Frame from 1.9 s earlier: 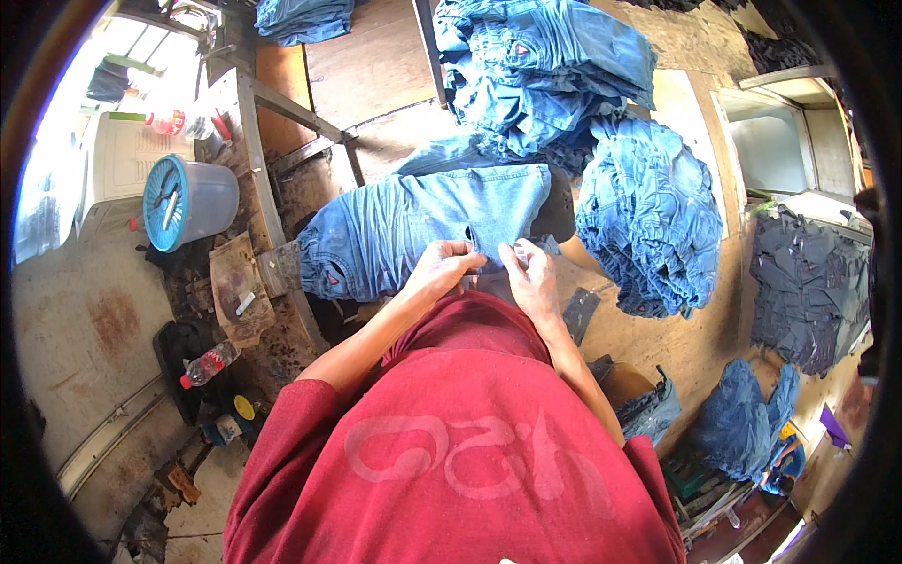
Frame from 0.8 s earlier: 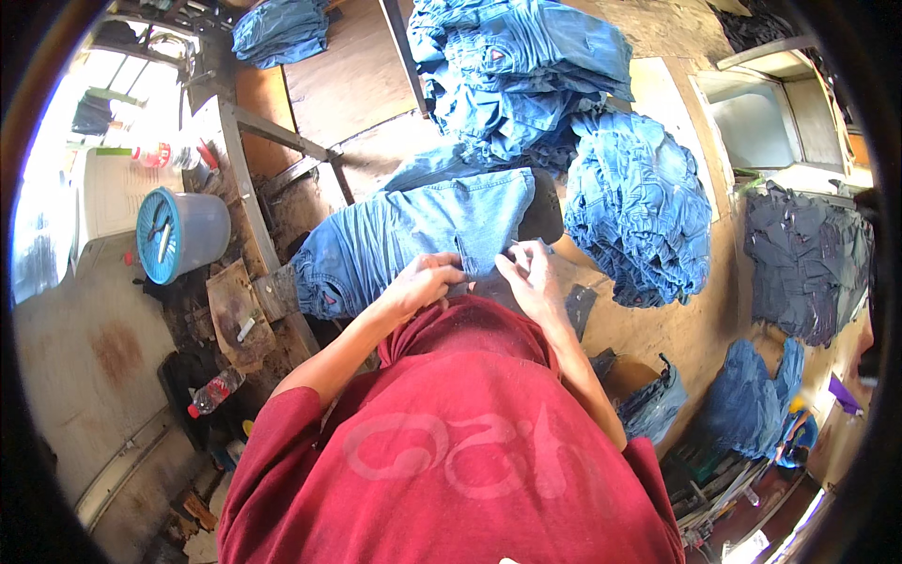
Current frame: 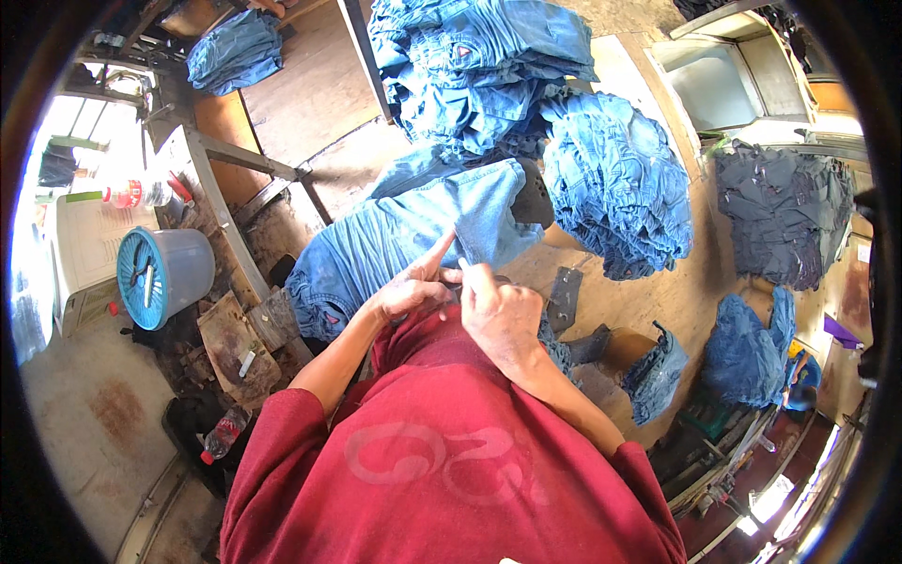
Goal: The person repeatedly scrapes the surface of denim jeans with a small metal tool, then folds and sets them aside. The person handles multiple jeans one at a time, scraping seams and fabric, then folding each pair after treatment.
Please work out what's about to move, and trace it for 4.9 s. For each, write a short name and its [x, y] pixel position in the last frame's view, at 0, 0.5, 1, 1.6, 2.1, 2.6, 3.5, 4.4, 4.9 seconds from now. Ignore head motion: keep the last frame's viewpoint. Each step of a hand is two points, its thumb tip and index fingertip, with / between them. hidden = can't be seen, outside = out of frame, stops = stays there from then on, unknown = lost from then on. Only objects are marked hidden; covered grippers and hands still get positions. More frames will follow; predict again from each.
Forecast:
small metal scraping tool: [464, 265] [487, 258] [463, 272] [469, 255] [537, 237] [494, 242] [484, 236] [493, 233] [477, 233]
left hand: [444, 301]/[453, 228] [444, 298]/[453, 228] [446, 298]/[455, 228] [450, 299]/[454, 229] [453, 265]/[452, 233] [442, 250]/[446, 262] [441, 256]/[447, 267] [443, 252]/[449, 261] [448, 254]/[448, 258]
right hand: [470, 276]/[477, 278] [488, 274]/[494, 268] [474, 280]/[477, 277] [475, 271]/[474, 264] [528, 244]/[535, 236] [479, 245]/[480, 240] [463, 237]/[470, 252] [476, 236]/[479, 230] [465, 233]/[476, 235]

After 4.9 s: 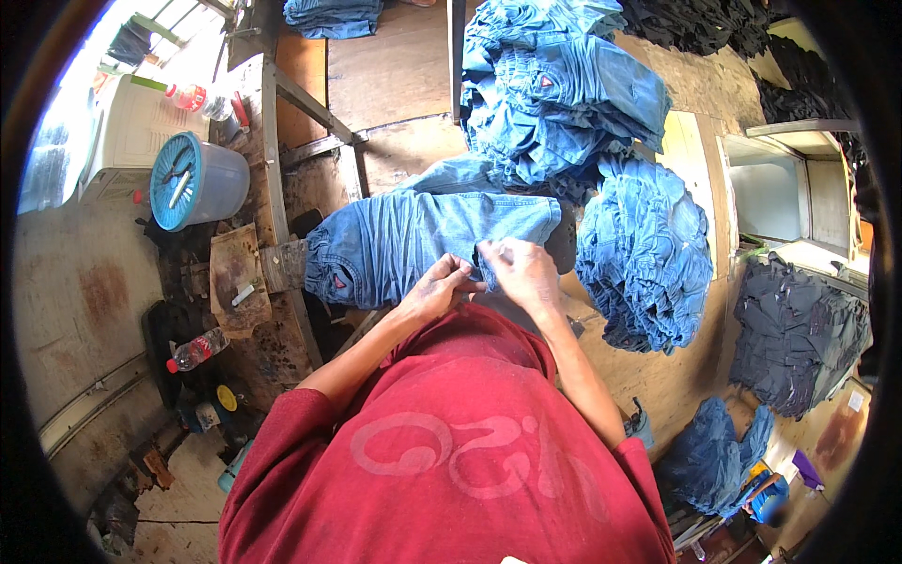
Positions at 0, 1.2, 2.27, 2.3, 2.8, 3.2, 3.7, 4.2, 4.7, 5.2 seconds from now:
blue denim jeans: [423, 237] [453, 237] [598, 32] [582, 57] [582, 57] [582, 57] [582, 57] [582, 57] [582, 57] hidden
blue denim jeans: [653, 240] [653, 240] [653, 240] [653, 240] [656, 244] [665, 267] [497, 245] [413, 246] [436, 251] [423, 251]
small metal scraping tool: [499, 255] [630, 236] hidden hidden [718, 281] [630, 291] [458, 305] [492, 281] [553, 280] [545, 240]
left hand: [465, 265]/[464, 268] [374, 241]/[379, 228] outside outside/[508, 13] [618, 250]/[612, 249] [621, 165]/[645, 187] [437, 235]/[436, 226] [323, 230]/[301, 199] [462, 197]/[448, 197] [431, 269]/[426, 215]
right hand: [487, 251]/[497, 257] [626, 224]/[625, 234] [727, 241]/[737, 220] [698, 265]/[709, 233] [699, 276]/[715, 281] [620, 261]/[647, 257] [449, 330]/[466, 308] [467, 279]/[490, 277] [544, 274]/[557, 282] [529, 222]/[547, 244]

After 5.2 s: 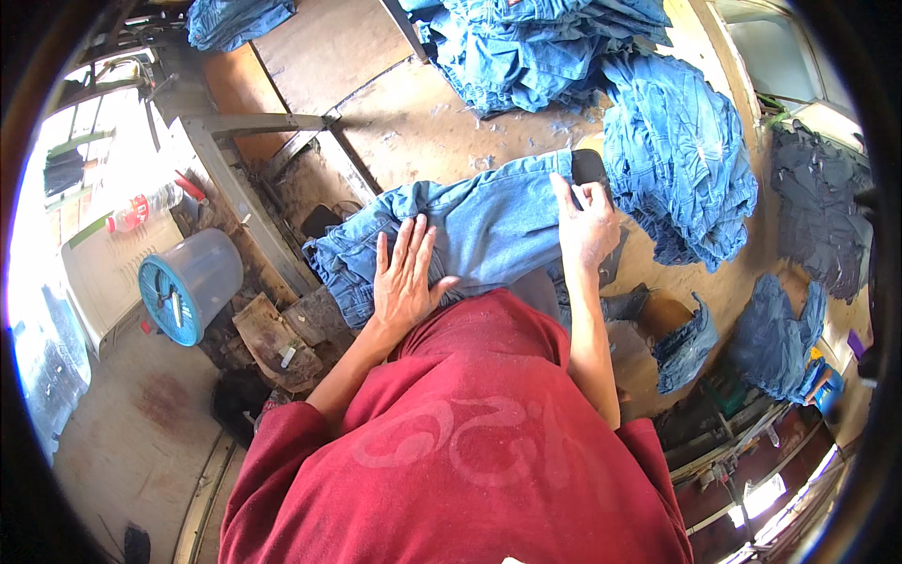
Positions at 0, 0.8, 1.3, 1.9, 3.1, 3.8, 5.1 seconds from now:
blue denim jeans: [444, 237] [479, 223] [478, 230] [468, 228] stops
small metal scraping tool: [574, 196] [606, 156] [585, 202] [495, 212] [488, 205] [492, 214] [496, 212]
left hand: [460, 275]/[433, 222] [439, 261]/[423, 219] [488, 193]/[470, 173] [484, 186]/[470, 174] [487, 179]/[463, 173] stops
right hand: [550, 182]/[577, 198] [596, 145]/[612, 164] [584, 211]/[588, 210] [501, 230]/[500, 212] [491, 219]/[488, 205] [499, 230]/[495, 214] [501, 228]/[498, 214]

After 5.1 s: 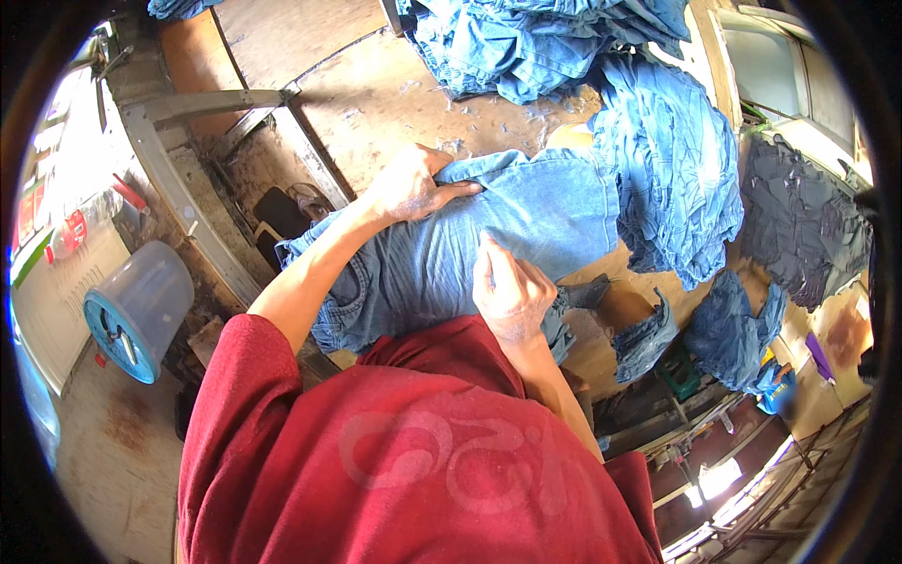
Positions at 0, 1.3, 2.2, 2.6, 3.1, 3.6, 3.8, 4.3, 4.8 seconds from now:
small metal scraping tool: [485, 235] [487, 233] [489, 236] [542, 251] [505, 238] [510, 241] [501, 244] [515, 234] [524, 250]
left hand: [476, 192]/[439, 184] [477, 190]/[441, 181] [476, 190]/[442, 181] [439, 149]/[425, 128] [450, 300]/[450, 256] [455, 289]/[457, 261] [458, 273]/[452, 268] [455, 261]/[450, 253] [478, 276]/[473, 259]
right hand: [489, 253]/[488, 239] [492, 254]/[489, 244] [492, 252]/[491, 243] [526, 251]/[547, 232] [498, 230]/[514, 234] [498, 244]/[499, 236] [479, 246]/[483, 239] [487, 239]/[485, 237] [498, 265]/[497, 258]

